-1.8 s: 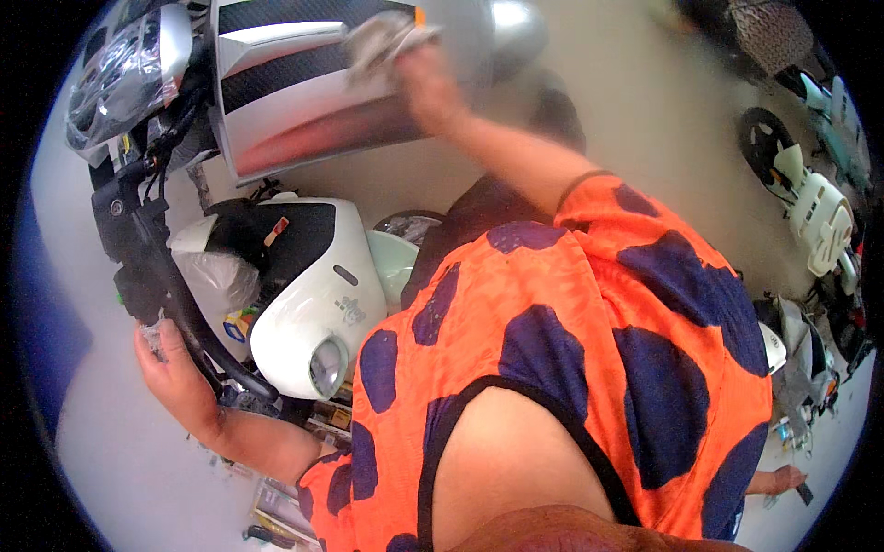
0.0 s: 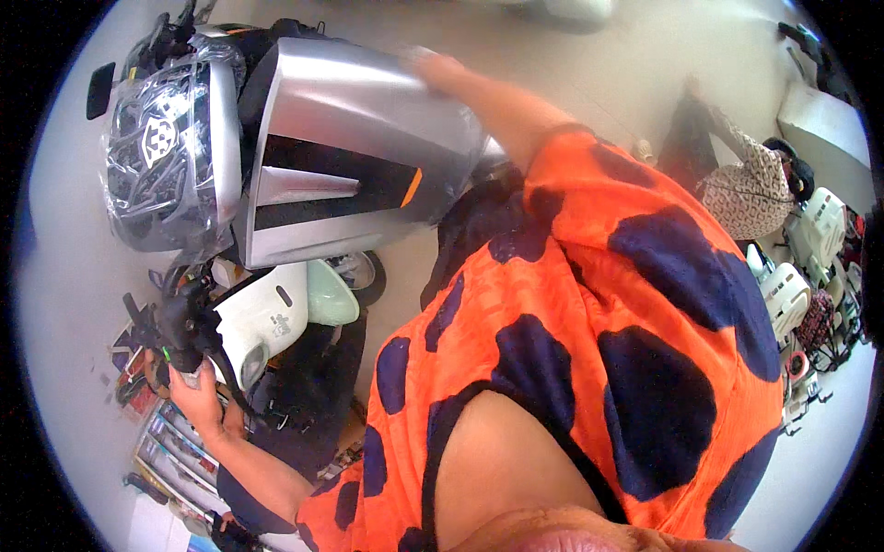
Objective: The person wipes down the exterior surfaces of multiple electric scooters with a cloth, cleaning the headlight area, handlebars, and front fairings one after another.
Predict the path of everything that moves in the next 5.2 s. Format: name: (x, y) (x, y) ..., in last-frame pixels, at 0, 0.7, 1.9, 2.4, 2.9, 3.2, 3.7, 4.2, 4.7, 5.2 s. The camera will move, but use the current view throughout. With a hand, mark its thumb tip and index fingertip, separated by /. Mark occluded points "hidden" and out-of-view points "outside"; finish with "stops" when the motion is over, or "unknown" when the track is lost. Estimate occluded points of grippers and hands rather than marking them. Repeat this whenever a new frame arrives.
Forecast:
beige wiping cloth: (416, 58) (462, 103) (411, 212) (291, 237) (440, 238) (538, 199) (673, 157) outside hidden hidden
off-white crumpled cloth: (191, 375) (180, 384) hidden (158, 347) (145, 372) (280, 433) (624, 120) (600, 1) hidden hidden
left hand: (201, 361)/(179, 348) (193, 366)/(166, 353) (182, 345)/(175, 334) (178, 346)/(167, 325) (141, 383)/(125, 385) (271, 444)/(258, 411) (652, 154)/(626, 134) (635, 15)/outside unknown
right hand: (420, 82)/(412, 70) (458, 142)/(456, 122) (416, 238)/(417, 227) (319, 252)/(310, 249) (474, 226)/(452, 199) (579, 186)/(545, 168) (674, 147)/(645, 127) (643, 3)/outside unknown

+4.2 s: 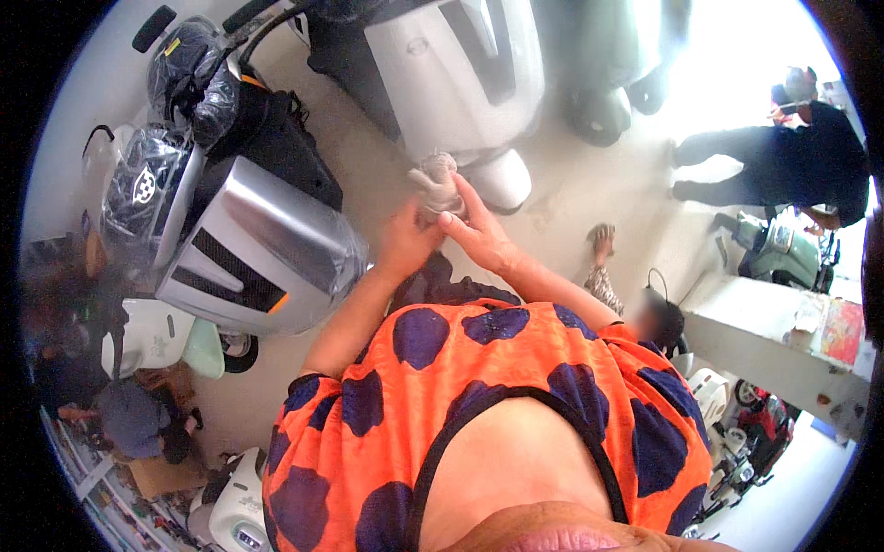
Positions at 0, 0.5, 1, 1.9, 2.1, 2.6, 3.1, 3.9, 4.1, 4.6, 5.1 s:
beige wiping cloth: (439, 177) (519, 48) (523, 50) (527, 52) (527, 53) (524, 55) (521, 57) (500, 15) (492, 2) outside outside
off-white crumpled cloth: (430, 207) (347, 57) outside outside outside outside outside hidden hidden hidden hidden
left hand: (449, 223)/(433, 203) (344, 61)/(354, 34) outside outside outside outside outside outside outside outside outside
right hand: (442, 218)/(451, 175) (522, 59)/(536, 49) outside (526, 37)/(520, 38) outside/(498, 3) outside (504, 70)/(522, 56) (405, 113)/(394, 100) (428, 135)/(420, 130) outside outside

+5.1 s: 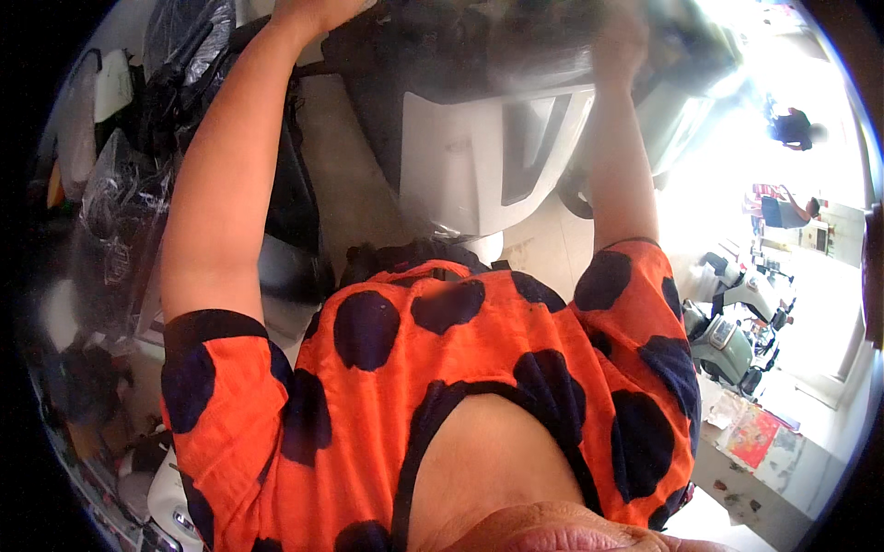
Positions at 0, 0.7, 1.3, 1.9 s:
beige wiping cloth: (477, 62) (399, 71) (394, 82) (469, 104)
right hand: (606, 18)/(607, 7) (397, 82)/(400, 76) (408, 94)/(409, 90) (500, 112)/(497, 89)

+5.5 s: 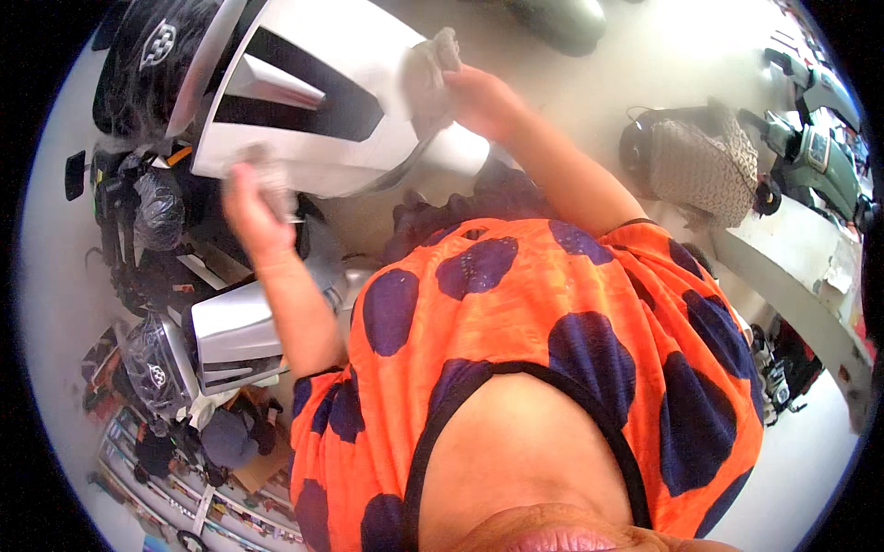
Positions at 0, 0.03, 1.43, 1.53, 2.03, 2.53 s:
beige wiping cloth: (430, 81) (433, 81) (439, 52) (448, 33) (295, 10) outside
off-white crumpled cloth: (272, 182) (303, 162) (302, 116) (251, 97) hidden (89, 79)
left hand: (236, 167)/(246, 151) (254, 155)/(270, 134) (299, 108)/(291, 83) (247, 96)/(230, 75) unknown
right hand: (449, 75)/(423, 65) (454, 70)/(425, 63) (450, 47)/(430, 35) (455, 27)/(442, 12) (319, 23)/outside outside

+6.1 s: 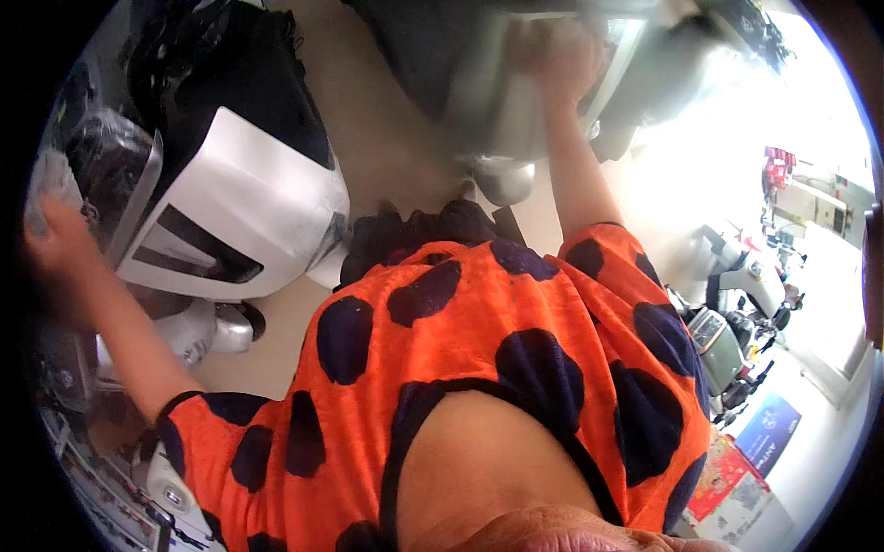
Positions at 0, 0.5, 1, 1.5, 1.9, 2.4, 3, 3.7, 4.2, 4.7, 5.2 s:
beige wiping cloth: (536, 46) outside (463, 3) (526, 22) (593, 15) (613, 28) (631, 41) (605, 93) (563, 80) (507, 92) (470, 92)
off-white crumpled cloth: hidden (419, 161) (395, 189) outside hidden hidden hidden hidden hidden hidden hidden
right hand: (555, 46)/(564, 27) (485, 6)/(483, 5) (474, 12)/(476, 12) (548, 26)/(550, 11) (615, 22)/(615, 14) outside (634, 51)/(640, 42) (599, 90)/(598, 87) (557, 96)/(568, 80) (524, 122)/(511, 104) (487, 124)/(465, 106)

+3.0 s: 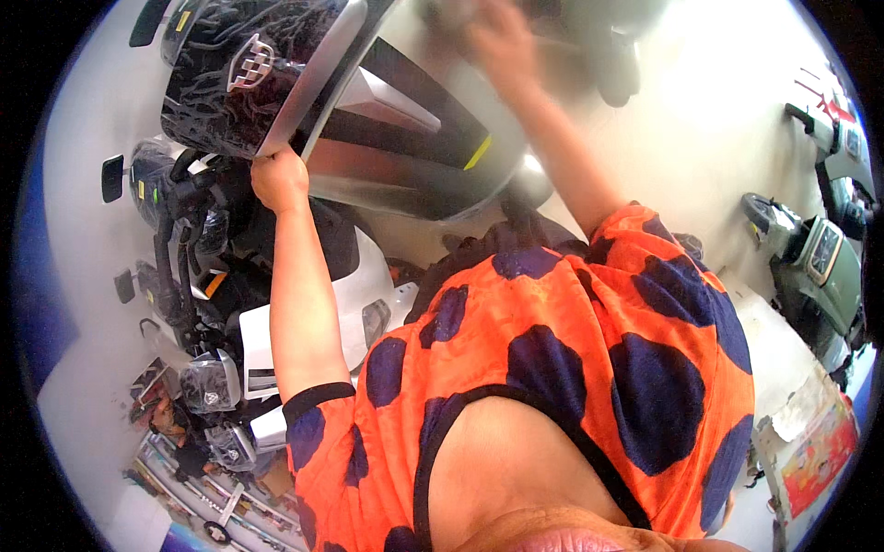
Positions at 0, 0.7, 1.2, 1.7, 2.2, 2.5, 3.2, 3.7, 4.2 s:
beige wiping cloth: (449, 21) (512, 75) (430, 129) (394, 182) (375, 198) (494, 152) (519, 64) (454, 26) (448, 21)
left hand: (273, 141)/(275, 157) (271, 143)/(269, 156) (266, 143)/(265, 153) (271, 136)/(267, 150) (275, 135)/(271, 136) (275, 134)/(270, 136) (259, 150)/(253, 158) (376, 55)/(377, 20) (395, 60)/(396, 14)
right hand: (462, 29)/(462, 5) (500, 80)/(500, 74) (441, 145)/(430, 128) (434, 189)/(404, 190) (410, 208)/(377, 214) (519, 163)/(498, 160) (546, 50)/(523, 41) (475, 26)/(465, 30) (460, 25)/(447, 25)

